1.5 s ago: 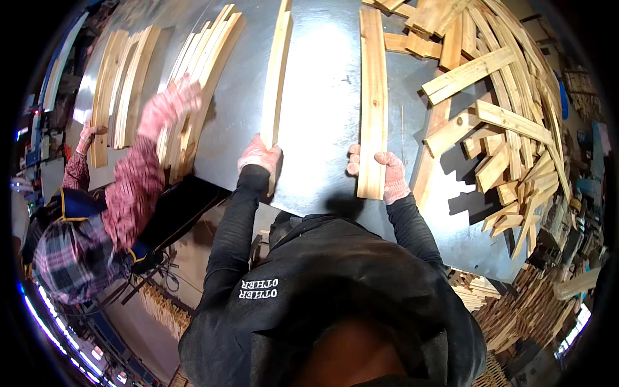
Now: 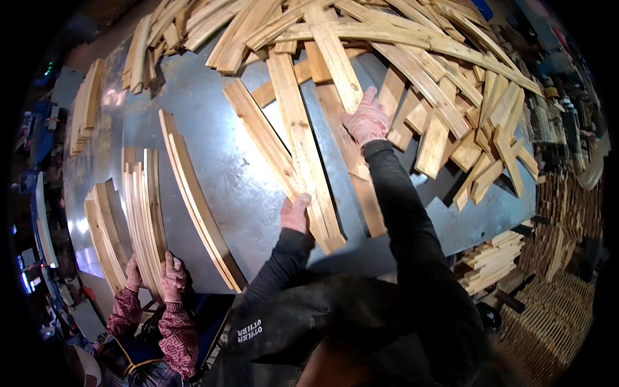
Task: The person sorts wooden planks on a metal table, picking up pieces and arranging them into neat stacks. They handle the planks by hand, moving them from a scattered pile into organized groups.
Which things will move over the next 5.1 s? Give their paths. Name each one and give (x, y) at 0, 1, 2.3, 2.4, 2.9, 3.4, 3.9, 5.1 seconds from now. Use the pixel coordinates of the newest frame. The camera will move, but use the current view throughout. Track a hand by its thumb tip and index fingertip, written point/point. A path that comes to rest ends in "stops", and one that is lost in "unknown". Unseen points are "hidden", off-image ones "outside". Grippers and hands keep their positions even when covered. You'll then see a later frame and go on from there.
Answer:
pale wooden plank: (274, 155) (241, 197) stops
light wooden plank: (302, 150) (247, 178) (252, 197) stops
yellowish wooden plank: (334, 56) (324, 119) (153, 60) (153, 60) (153, 60) (153, 60) hidden hidden
pale wooden plank: (318, 94) (318, 94) (384, 51) (379, 76) (312, 115) (306, 130) (278, 138) (269, 170)
pinkish wooden plank: hidden hidden (344, 45) (344, 45) (344, 45) (331, 152) (293, 161) (267, 174)
long pale wooden plank: hidden hidden hidden hidden (382, 39) (382, 39) (346, 88) (297, 148)
left hand: (304, 196)/(301, 187) (285, 231)/(257, 220) (164, 99)/(157, 101) (218, 113)/(211, 108) (319, 144)/(323, 143) (334, 167)/(348, 166) (319, 191)/(327, 186) (301, 217)/(272, 206)
right hand: (345, 112)/(373, 85) (347, 154)/(331, 155) (374, 94)/(412, 75) (380, 100)/(416, 79) (321, 159)/(328, 133) (344, 169)/(338, 139) (326, 77)/(328, 80) (324, 221)/(322, 206)

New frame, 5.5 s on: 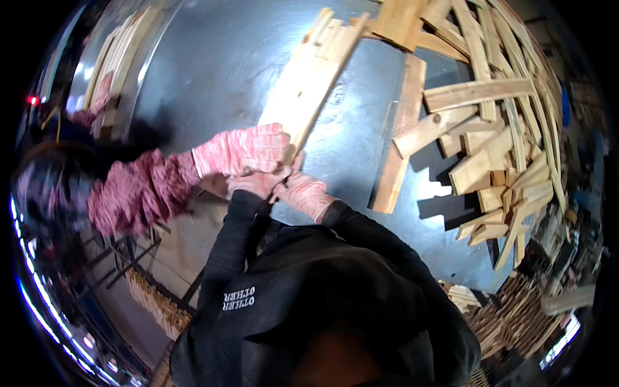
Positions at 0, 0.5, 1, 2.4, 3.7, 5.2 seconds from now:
long pale wooden plank: (324, 92) (296, 84) hidden hidden hidden hidden
reddish wooden plank: (400, 131) (400, 131) (400, 131) (400, 131) (288, 88) (212, 119)
yellow knotty plank: (478, 93) (485, 92) (426, 101) (308, 101) (265, 76) (192, 109)
light wooden plank: hidden (475, 42) (482, 80) (326, 70) (274, 81) (203, 112)
tan wooden plank: hidden hidden hidden hidden (414, 30) outside
left hand: (285, 175)/(266, 159) (309, 189)/(294, 162) (352, 149)/(355, 148) (324, 167)/(322, 159) (256, 185)/(225, 159) (209, 205)/(174, 183)
right hand: (271, 189)/(287, 161) (446, 79)/(477, 96) (474, 95)/(491, 97) (337, 110)/(371, 82) (395, 40)/(384, 28) (459, 122)/(494, 124)

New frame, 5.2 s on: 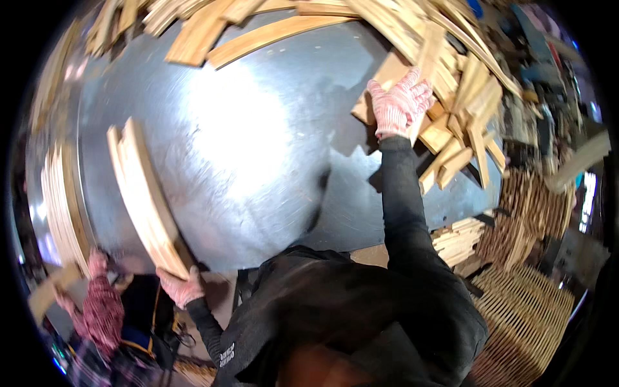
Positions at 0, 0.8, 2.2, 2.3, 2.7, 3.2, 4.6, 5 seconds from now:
yellowish wooden plank: (426, 73) (279, 109) (213, 104) (223, 90) (265, 103) (282, 126) (197, 124) hidden
tan wooden plank: hidden (408, 34) (241, 115) (262, 119) (276, 96) (286, 117) (210, 130) hidden
long pale wooden plank: hidden hidden (264, 10) (267, 48) (263, 117) (262, 121) (186, 124) hidden
plank with dark stain: hidden hidden hidden hidden (415, 26) (374, 64) hidden hidden
pale wooden plank: hidden hidden hidden hidden hidden hidden (370, 38) (276, 84)
left hand: (194, 269)/(157, 266) (277, 149)/(276, 144) (264, 162)/(262, 148) (275, 148)/(274, 138) (303, 143)/(300, 137) (305, 156)/(302, 149) (184, 170)/(204, 155) (287, 160)/(297, 151)
right hand: (373, 87)/(409, 71) (414, 68)/(429, 55) (310, 28)/(311, 10) (304, 76)/(296, 64) (421, 60)/(442, 35) (400, 71)/(376, 76) (334, 63)/(378, 45) (295, 142)/(291, 132)

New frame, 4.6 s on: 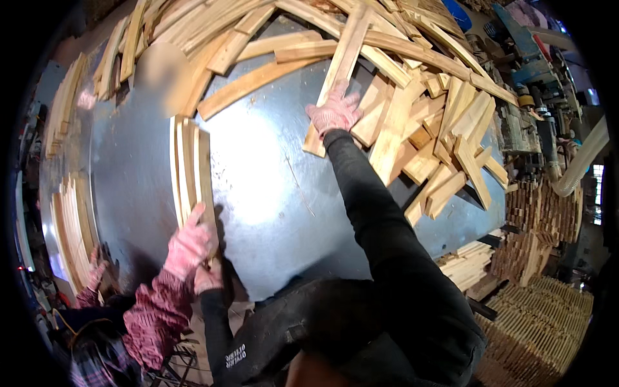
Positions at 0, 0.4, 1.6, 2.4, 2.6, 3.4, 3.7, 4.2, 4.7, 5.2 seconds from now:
pale wooden plank: (340, 75) (254, 137) (275, 157) (262, 151) (243, 164) (238, 135) (237, 140) (224, 155) (222, 200) (167, 237)
light wooden plank: hidden hidden (309, 126) (245, 155) (227, 149) (223, 134) (220, 136) hidden hidden hidden
brown streaked plank: hidden hidden (359, 106) (365, 106) (330, 105) (251, 180) (248, 184) (224, 199) (205, 204) (155, 238)
long pale wooden plank: (411, 50) (411, 50) (411, 50) (411, 50) (411, 50) (382, 51) (337, 91) (252, 176) (225, 195) (176, 236)
yellow knotty plank: hidden hidden hidden hidden hidden hidden hidden hidden (382, 146) (355, 137)
left hand: (179, 221)/(198, 206) (266, 210)/(279, 199) (265, 204)/(290, 200) (278, 236)/(275, 226) (268, 248)/(263, 238) (276, 230)/(272, 219) (267, 229)/(266, 225) (261, 226)/(242, 215) (244, 264)/(203, 254) (207, 299)/(170, 291)
right hand: (310, 107)/(349, 81) (274, 192)/(273, 182) (284, 171)/(299, 166) (348, 123)/(345, 90) (313, 112)/(318, 98) (392, 73)/(385, 39) (314, 95)/(328, 80) (242, 183)/(258, 146) (218, 212)/(242, 185) (321, 112)/(365, 86)

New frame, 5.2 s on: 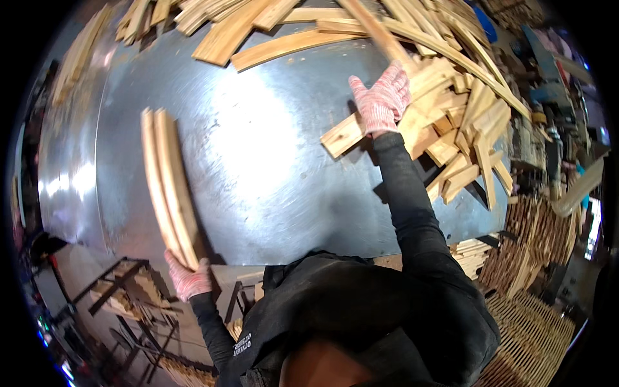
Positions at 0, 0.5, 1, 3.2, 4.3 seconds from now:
pale wooden plank: (169, 189) (165, 213) stops
brown streaked plank: (157, 189) (156, 216) stops
long pale wooden plank: (179, 189) (175, 210) stops
yellow knotty plank: (387, 108) (341, 118) (234, 151) hidden hidden
reddish wooden plank: (377, 34) (377, 34) (335, 32) (482, 288) hidden
left hand: (204, 262)/(164, 250) (268, 198)/(262, 180) (250, 174)/(250, 170) (444, 212)/(442, 199) (484, 140)/(482, 126)
right hand: (356, 80)/(402, 63) (316, 146)/(331, 118) (326, 79)/(357, 55) (455, 286)/(452, 284) (467, 225)/(470, 221)

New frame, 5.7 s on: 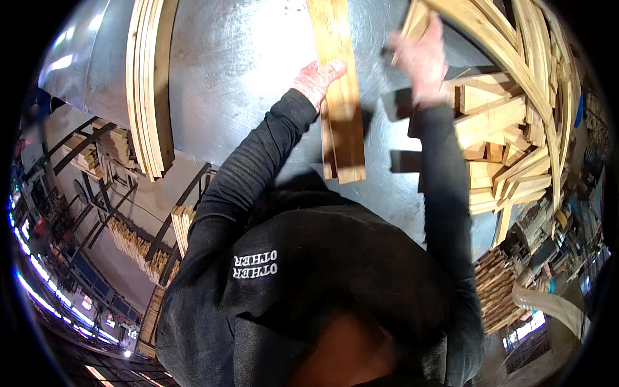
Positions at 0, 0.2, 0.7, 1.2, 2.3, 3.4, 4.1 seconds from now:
light wooden plank: (339, 82) (345, 97) (267, 86) (161, 95) hidden hidden hidden
tan wooden plank: (329, 145) (351, 102) (351, 110) (319, 76) (281, 31) (209, 61) (209, 61)
yellowish wooden plank: (414, 24) (450, 71) stops
long pale wooden plank: hidden hidden hidden hidden (513, 29) (506, 14) (506, 66)
left hand: (341, 59)/(343, 61) (331, 57)/(347, 58) (269, 60)/(261, 52) (293, 102)/(288, 80) (219, 37)/(209, 15) (348, 69)/(363, 76) (363, 69)/(341, 20)
right hand: (396, 44)/(432, 23) (337, 140)/(365, 101) (375, 159)/(337, 132) (320, 150)/(310, 134) (225, 154)/(263, 117) (480, 41)/(511, 48) (484, 93)/(490, 81)

